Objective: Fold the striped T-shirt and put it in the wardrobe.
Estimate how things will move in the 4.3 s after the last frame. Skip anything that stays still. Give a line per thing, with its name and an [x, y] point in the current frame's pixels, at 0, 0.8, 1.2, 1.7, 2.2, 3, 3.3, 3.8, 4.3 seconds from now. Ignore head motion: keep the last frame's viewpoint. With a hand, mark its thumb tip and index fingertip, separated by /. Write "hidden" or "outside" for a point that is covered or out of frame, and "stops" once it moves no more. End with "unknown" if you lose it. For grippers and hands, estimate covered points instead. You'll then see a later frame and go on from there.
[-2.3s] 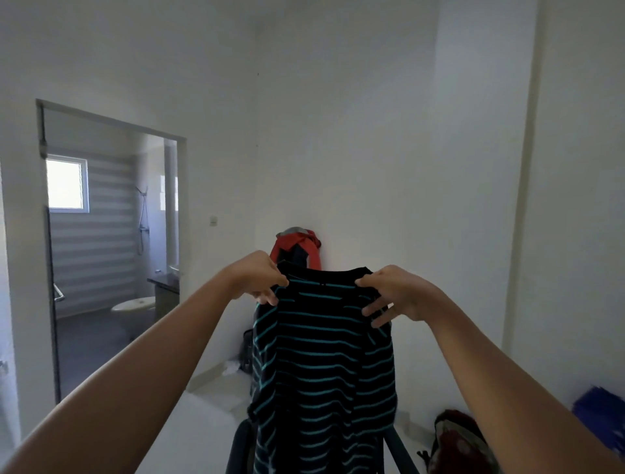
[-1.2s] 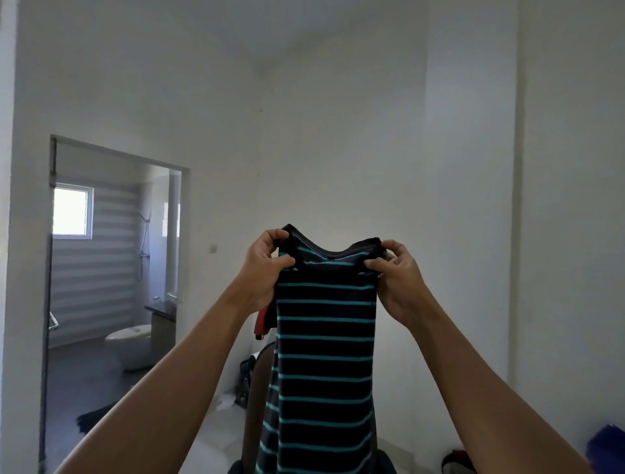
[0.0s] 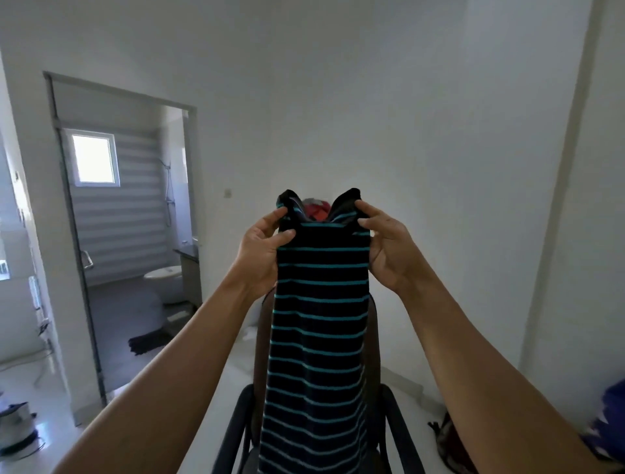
black and teal striped T-shirt: [318, 342] [321, 364] [318, 346] [323, 467] outside outside outside outside outside
left hand: [293, 232]/[291, 212] [308, 315]/[308, 304] [313, 317]/[316, 307] [308, 449]/[313, 438] outside outside outside outside outside
right hand: [361, 221]/[353, 204] [344, 309]/[342, 303] [339, 311]/[332, 315] [347, 443]/[334, 448] outside outside outside outside outside

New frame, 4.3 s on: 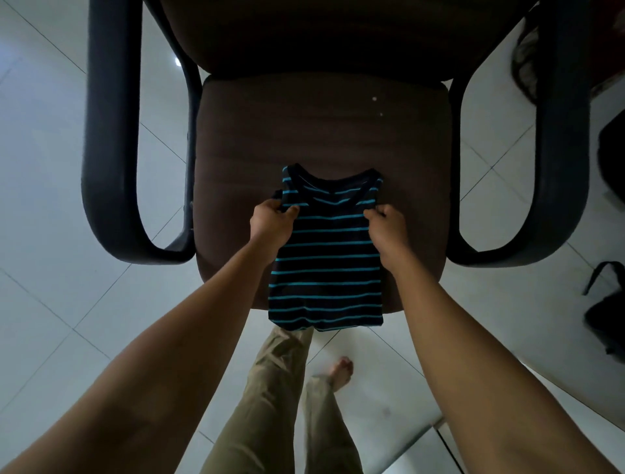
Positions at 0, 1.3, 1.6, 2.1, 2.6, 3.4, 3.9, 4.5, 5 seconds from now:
left hand: [296, 204]/[289, 203] [280, 209]/[271, 212] [277, 214]/[280, 203] [286, 286]/[274, 282] [277, 324]/[261, 328] [280, 237]/[275, 234] [278, 216]/[282, 208] [275, 217]/[273, 197] [274, 218]/[274, 195]
right hand: [368, 208]/[366, 209] [367, 215]/[378, 205] [364, 217]/[371, 210] [368, 285]/[369, 287] [379, 306]/[384, 321] [381, 228]/[382, 226] [376, 217]/[380, 217] [376, 215]/[381, 213] [377, 205]/[378, 206]

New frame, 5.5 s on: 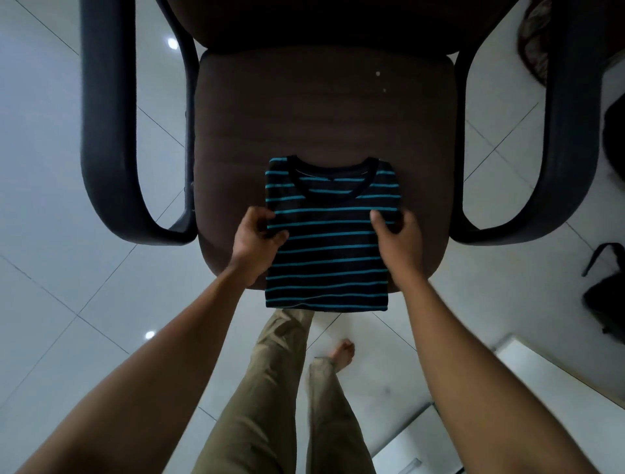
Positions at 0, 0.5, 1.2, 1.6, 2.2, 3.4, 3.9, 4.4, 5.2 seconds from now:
black and teal striped T-shirt: [329, 236] [331, 237] [400, 292] outside outside hidden hidden outside outside
left hand: [287, 232]/[274, 218] [293, 255]/[301, 243] [370, 282]/[381, 244] outside unknown
right hand: [373, 211]/[388, 209] [357, 252]/[386, 229] [453, 317]/[474, 292] outside unknown

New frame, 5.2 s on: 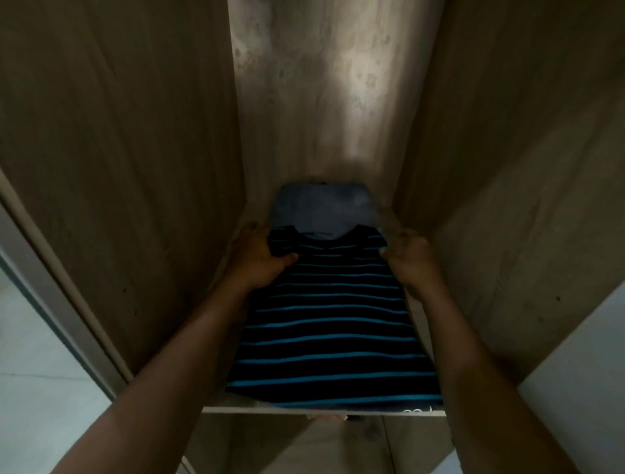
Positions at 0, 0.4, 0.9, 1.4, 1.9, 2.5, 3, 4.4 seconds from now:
white wardrobe door: [586, 386] [586, 386] [586, 386] [586, 386] [586, 386] hidden outside [382, 170]
left hand: [306, 254]/[277, 228] [332, 339]/[312, 292] [327, 372]/[303, 317] outside/[279, 458] unknown
right hand: [375, 247]/[388, 237] [359, 330]/[362, 298] [364, 356]/[367, 341] outside/[389, 458] unknown

